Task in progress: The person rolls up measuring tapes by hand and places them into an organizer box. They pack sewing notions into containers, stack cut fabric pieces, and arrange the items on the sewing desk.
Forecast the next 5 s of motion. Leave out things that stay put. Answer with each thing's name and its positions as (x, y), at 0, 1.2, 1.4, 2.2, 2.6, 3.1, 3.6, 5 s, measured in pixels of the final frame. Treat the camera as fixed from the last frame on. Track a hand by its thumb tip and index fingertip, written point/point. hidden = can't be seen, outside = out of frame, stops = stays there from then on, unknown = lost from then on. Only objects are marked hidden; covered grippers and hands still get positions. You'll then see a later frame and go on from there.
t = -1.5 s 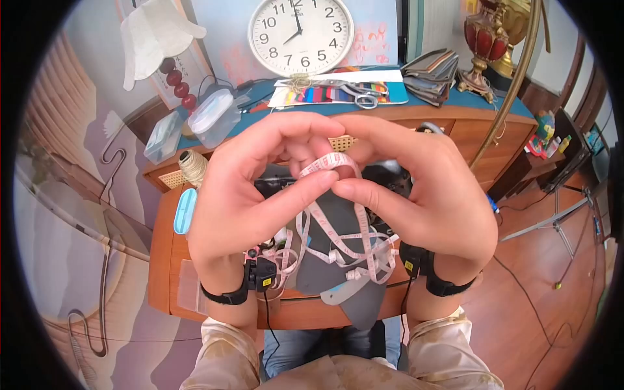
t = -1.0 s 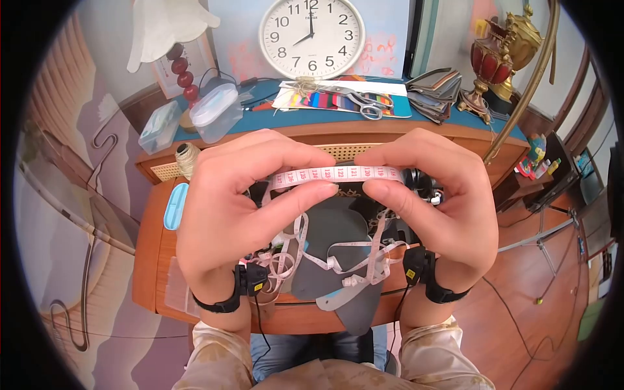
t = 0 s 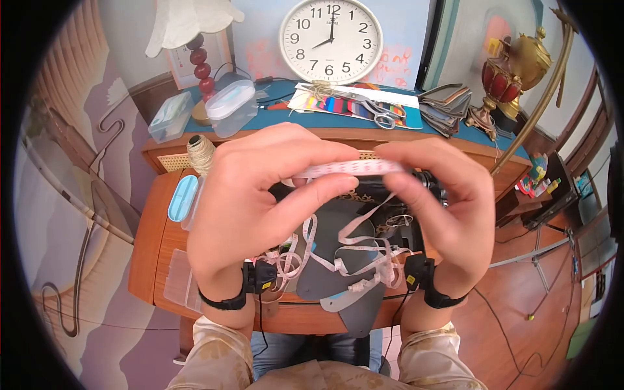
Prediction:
pale pink measuring tape: (363, 169) (369, 161) (378, 161) (380, 177) (376, 179) (376, 182) (375, 177) (379, 177)
left hand: (337, 184)/(345, 155) (349, 167)/(361, 129) (344, 164)/(360, 134) (359, 178)/(362, 161) (358, 175)/(359, 168) (358, 178)/(358, 176) (358, 171)/(356, 169) (361, 166)/(367, 149)
right hand: (395, 180)/(391, 151) (392, 175)/(394, 149) (393, 168)/(395, 146) (390, 171)/(389, 155) (394, 167)/(388, 154) (391, 169)/(388, 160) (384, 183)/(385, 150) (394, 181)/(395, 161)

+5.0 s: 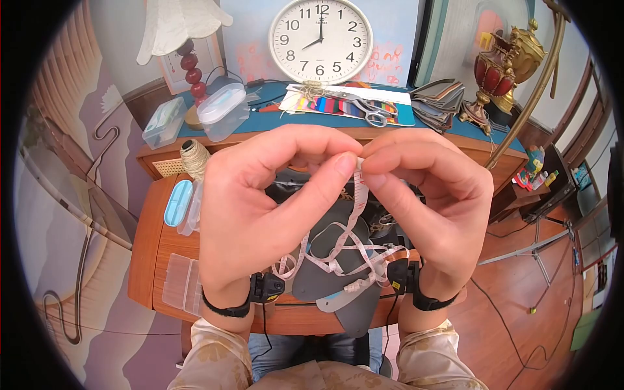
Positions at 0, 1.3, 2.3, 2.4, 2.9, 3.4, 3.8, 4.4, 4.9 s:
pale pink measuring tape: (360, 175) (369, 163) (369, 170) (367, 172) (371, 165) (364, 166) (365, 166) stops
left hand: (341, 166)/(347, 147) (356, 174)/(355, 145) (352, 180)/(353, 158) (352, 178)/(353, 158) (351, 166)/(354, 142) (350, 162)/(354, 150) (348, 162)/(353, 146) (349, 173)/(351, 144) (344, 173)/(348, 149)
right hand: (376, 179)/(376, 159) (390, 173)/(406, 132) (380, 173)/(389, 136) (383, 171)/(392, 133) (383, 173)/(406, 125) (373, 175)/(388, 139) (372, 176)/(384, 142) (387, 176)/(399, 137) (390, 166)/(393, 135)

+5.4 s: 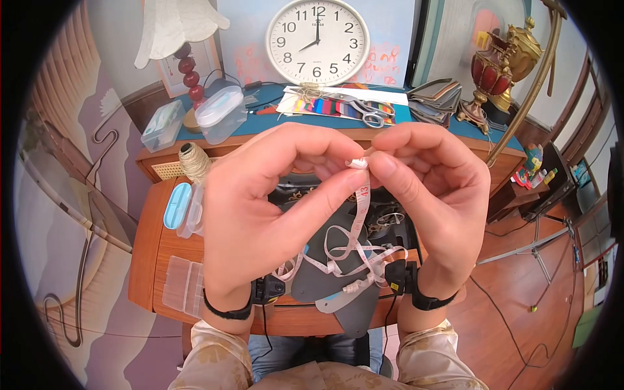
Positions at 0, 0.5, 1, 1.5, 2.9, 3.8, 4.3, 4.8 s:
left hand: (347, 180)/(346, 153) (346, 174)/(344, 152) (350, 172)/(348, 165) (346, 168)/(347, 144) (348, 180)/(350, 152) (349, 180)/(348, 148) (348, 182)/(348, 150) (349, 172)/(345, 137)
right hand: (380, 165)/(383, 137) (383, 162)/(387, 139) (380, 166)/(385, 142) (383, 172)/(394, 129) (387, 177)/(396, 139) (383, 162)/(392, 119) (380, 167)/(392, 125) (379, 169)/(396, 122)

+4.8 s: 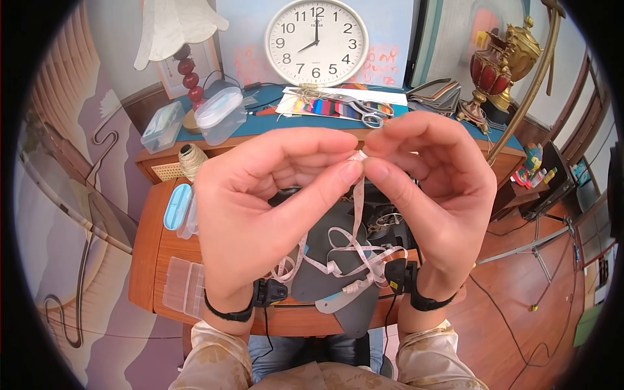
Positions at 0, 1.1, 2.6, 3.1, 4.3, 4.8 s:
left hand: (348, 173)/(343, 138) (341, 175)/(340, 138) (343, 173)/(344, 144) (344, 173)/(347, 151) (343, 181)/(347, 158) (345, 168)/(346, 142)
right hand: (377, 169)/(393, 122) (380, 172)/(384, 132) (388, 170)/(392, 136) (377, 170)/(391, 128) stops

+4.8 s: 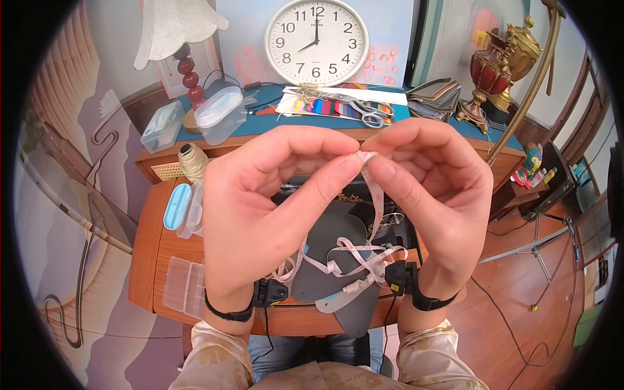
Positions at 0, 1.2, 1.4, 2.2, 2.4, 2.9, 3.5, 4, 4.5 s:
left hand: (346, 167)/(347, 142) (350, 173)/(348, 146) (353, 173)/(348, 145) (348, 172)/(346, 147) (348, 174)/(349, 149) (344, 173)/(342, 143) (340, 171)/(323, 110) (353, 175)/(339, 120) (346, 169)/(344, 138)
right hand: (379, 171)/(390, 131) (382, 166)/(393, 135) (387, 163)/(398, 133) (378, 165)/(389, 126) (382, 163)/(391, 128) (381, 162)/(392, 126) (376, 169)/(386, 131) (387, 165)/(401, 122) (381, 170)/(396, 133)

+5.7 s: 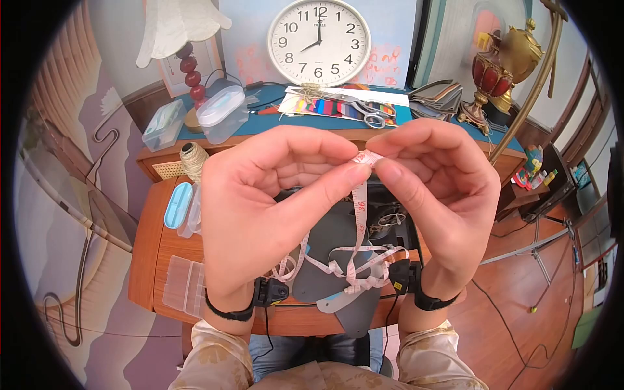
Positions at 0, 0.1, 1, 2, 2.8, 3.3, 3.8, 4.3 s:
left hand: (352, 167)/(347, 141) (354, 167)/(345, 142) (348, 161)/(347, 143) (349, 160)/(348, 140) (347, 162)/(347, 141) (351, 169)/(354, 143) (359, 178)/(362, 155) (348, 163)/(353, 143)
right hand: (386, 173)/(400, 129) (387, 172)/(401, 131) (383, 169)/(398, 133) (376, 182)/(385, 137) (378, 168)/(381, 141) (384, 170)/(382, 146) (388, 162)/(386, 141) (373, 168)/(376, 134)

